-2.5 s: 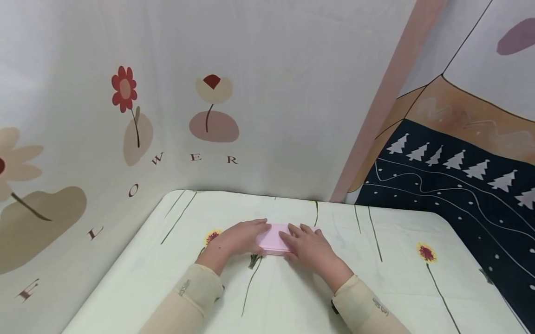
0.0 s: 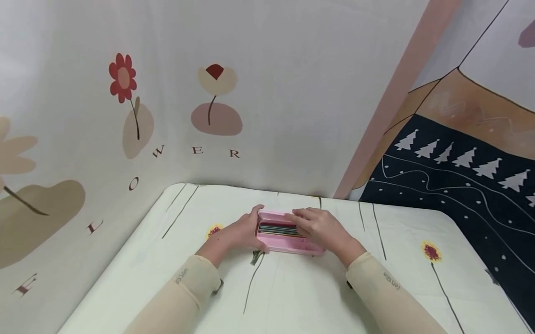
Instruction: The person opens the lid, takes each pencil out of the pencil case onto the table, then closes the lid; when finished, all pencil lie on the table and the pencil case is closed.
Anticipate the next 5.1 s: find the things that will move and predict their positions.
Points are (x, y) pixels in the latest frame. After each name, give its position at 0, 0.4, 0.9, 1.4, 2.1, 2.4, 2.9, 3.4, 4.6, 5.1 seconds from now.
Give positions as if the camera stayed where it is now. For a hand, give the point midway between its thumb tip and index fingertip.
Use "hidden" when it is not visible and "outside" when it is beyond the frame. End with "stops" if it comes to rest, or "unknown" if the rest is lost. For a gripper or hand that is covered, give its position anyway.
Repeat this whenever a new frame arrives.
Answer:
right hand: (283, 224) (284, 208) (289, 209) (290, 214) (289, 215) (290, 212) (288, 215) (282, 229) (276, 233) (277, 232)

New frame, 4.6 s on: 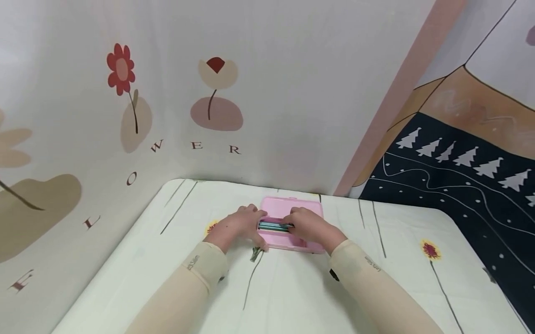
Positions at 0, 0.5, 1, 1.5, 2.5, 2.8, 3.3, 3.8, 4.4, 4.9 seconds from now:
teal pencil: hidden hidden hidden (286, 226) (302, 217) (313, 215) (334, 229) (343, 237) (340, 237) (339, 235)
right hand: (276, 230) (277, 230) (278, 229) (275, 230) (289, 222) (302, 221) (324, 223) (337, 234) stops

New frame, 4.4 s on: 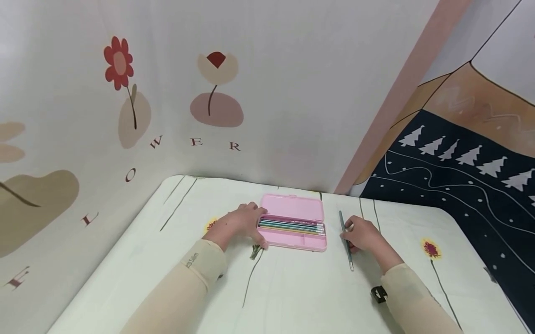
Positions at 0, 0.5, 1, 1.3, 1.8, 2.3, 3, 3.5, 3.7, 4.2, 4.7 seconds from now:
teal pencil: hidden hidden hidden hidden hidden hidden hidden (284, 224) (285, 223) (301, 220) (320, 218)
right hand: (338, 233) (338, 232) (324, 221) (310, 219) (285, 226) (278, 228) (277, 229) (277, 229) (277, 229) (290, 223) (309, 218)

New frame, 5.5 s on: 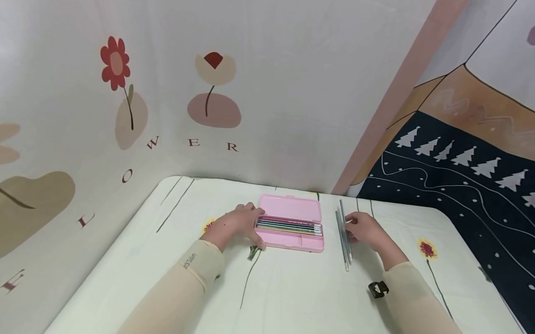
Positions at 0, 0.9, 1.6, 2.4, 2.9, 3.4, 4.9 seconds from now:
teal pencil: (345, 231) (345, 242) stops
right hand: (338, 224) (339, 233) (318, 221) (282, 229) (279, 231) (279, 231) (303, 221)

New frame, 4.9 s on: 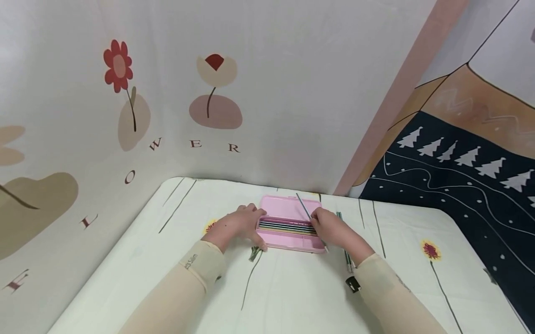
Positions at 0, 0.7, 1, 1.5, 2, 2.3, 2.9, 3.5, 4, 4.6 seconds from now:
teal pencil: (313, 221) (349, 234) (350, 243) (350, 242) (348, 241) (344, 235) stops
right hand: (305, 222) (343, 232) (345, 239) (343, 236) (342, 237) (342, 232) (313, 227) (289, 230) (281, 234) (279, 235)

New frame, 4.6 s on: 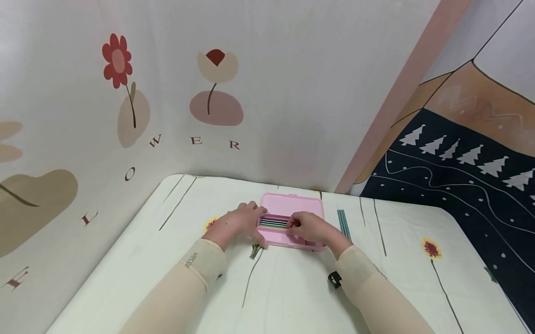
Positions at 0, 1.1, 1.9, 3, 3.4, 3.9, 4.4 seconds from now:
yellow pencil: hidden (285, 228) (312, 225) (355, 240) (355, 239) (354, 241) (352, 236)
right hand: (280, 233) (280, 232) (303, 228) (345, 235) (345, 234) (345, 234) (340, 231)

